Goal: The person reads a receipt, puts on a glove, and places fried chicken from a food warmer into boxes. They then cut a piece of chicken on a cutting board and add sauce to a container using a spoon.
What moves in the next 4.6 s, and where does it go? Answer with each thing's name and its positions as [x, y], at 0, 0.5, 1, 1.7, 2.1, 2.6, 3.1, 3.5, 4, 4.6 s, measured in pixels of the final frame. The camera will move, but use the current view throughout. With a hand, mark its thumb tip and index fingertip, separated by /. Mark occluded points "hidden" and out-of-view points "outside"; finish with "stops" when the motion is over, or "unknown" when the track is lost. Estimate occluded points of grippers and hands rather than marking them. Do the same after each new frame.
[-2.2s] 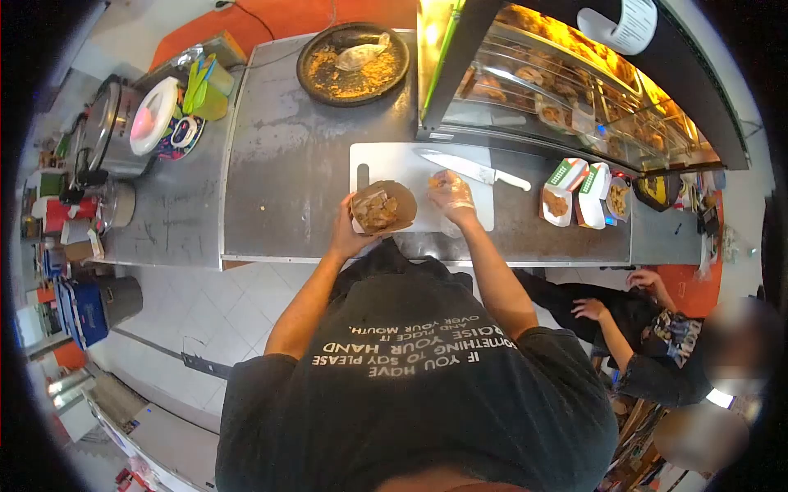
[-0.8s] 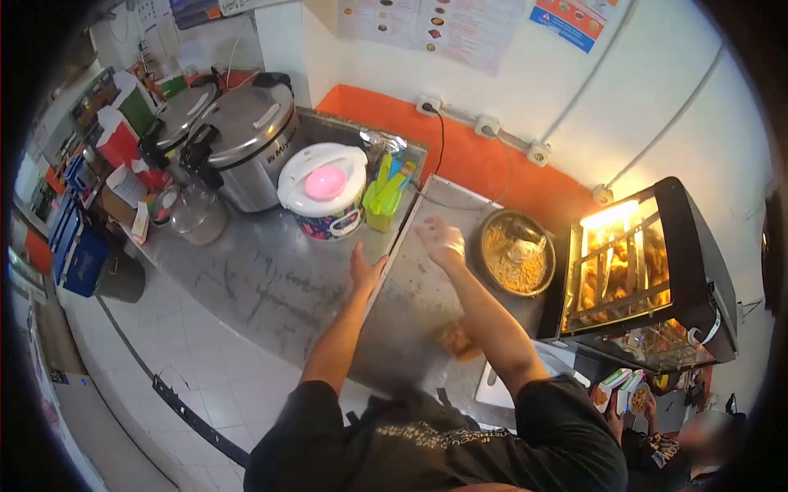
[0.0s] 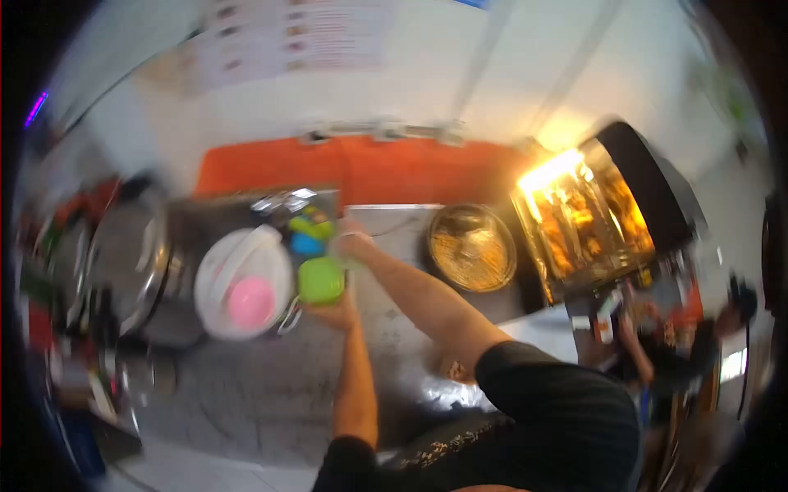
yellow-green plastic sauce container: [321, 287] [344, 358] [486, 388] [566, 393] [530, 373] [519, 392] [495, 394] [497, 396] [493, 400] [475, 387]
green square plastic lid: [321, 279] [340, 351] [478, 381] [530, 383] [524, 360] stops
green-handled tongs: [311, 229] [342, 248] [522, 345] [601, 347] [590, 333] [611, 376] [572, 393] [584, 408] [563, 411] [556, 372]
left hand: [344, 280]/[305, 293] [376, 374]/[343, 348] [498, 409]/[497, 363] [581, 410]/[582, 374] [551, 392]/[538, 371] [540, 404]/[535, 404] [508, 411]/[513, 403] [514, 409]/[512, 403] [510, 412]/[513, 403] [500, 407]/[481, 399]
right hand: [330, 244]/[337, 240] [365, 273]/[367, 261] [525, 368]/[518, 360] [601, 373]/[595, 367] [588, 350]/[583, 348] [615, 371]/[608, 361] [576, 391]/[575, 379] [578, 406]/[586, 405] [556, 411]/[555, 407] [582, 341]/[575, 349]

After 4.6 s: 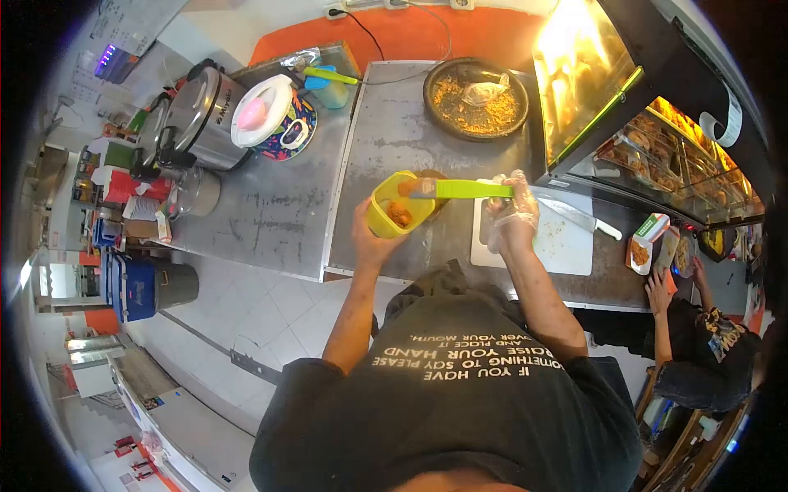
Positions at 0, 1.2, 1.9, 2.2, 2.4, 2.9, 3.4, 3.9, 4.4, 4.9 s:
yellow-green plastic sauce container: [400, 204] [380, 216] [363, 185] [325, 142] [317, 130] stops
green square plastic lid: [520, 239] [520, 239] [520, 239] [520, 239] [520, 239] [520, 239] [520, 239] [516, 237] [436, 163] [436, 163]
green-handled tongs: [453, 188] [458, 187] [438, 195] [420, 127] [371, 79] [318, 84] stops
left hand: [410, 229]/[375, 199] [392, 236]/[355, 214] [373, 202]/[335, 185] [338, 146]/[308, 146] [328, 128]/[301, 134] [329, 168]/[313, 166] [333, 156]/[323, 154] [354, 169]/[348, 166] [318, 228]/[315, 225] [333, 228]/[330, 222]
right hand: [521, 177]/[508, 184] [476, 180]/[473, 179] [448, 197]/[444, 187] [469, 118]/[461, 120] [407, 76]/[406, 78] [334, 83]/[336, 86] [426, 136]/[434, 140] [513, 248]/[526, 235] [436, 107]/[450, 107] [445, 167]/[455, 161]

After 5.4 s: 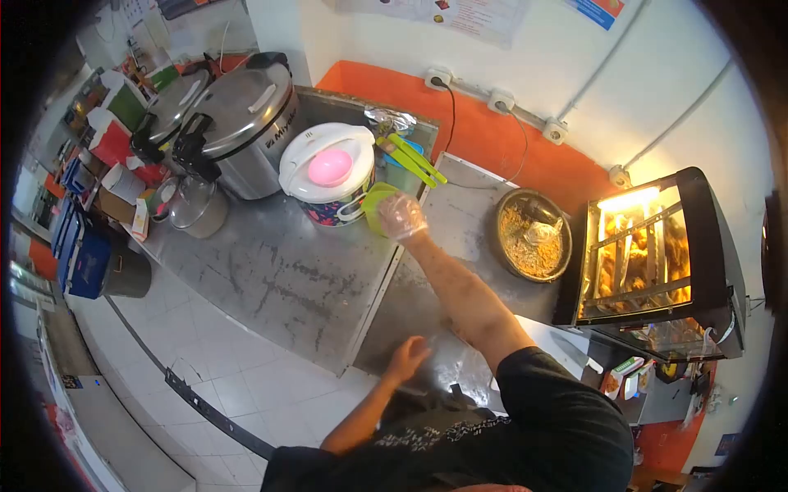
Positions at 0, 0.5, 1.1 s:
brown paper food container: [468, 331] [458, 335] [549, 356]
left hand: [428, 351]/[423, 339] [464, 350]/[449, 350] [527, 372]/[525, 366]
right hand: [382, 215]/[384, 209] [413, 244]/[415, 234] [573, 460]/[574, 459]

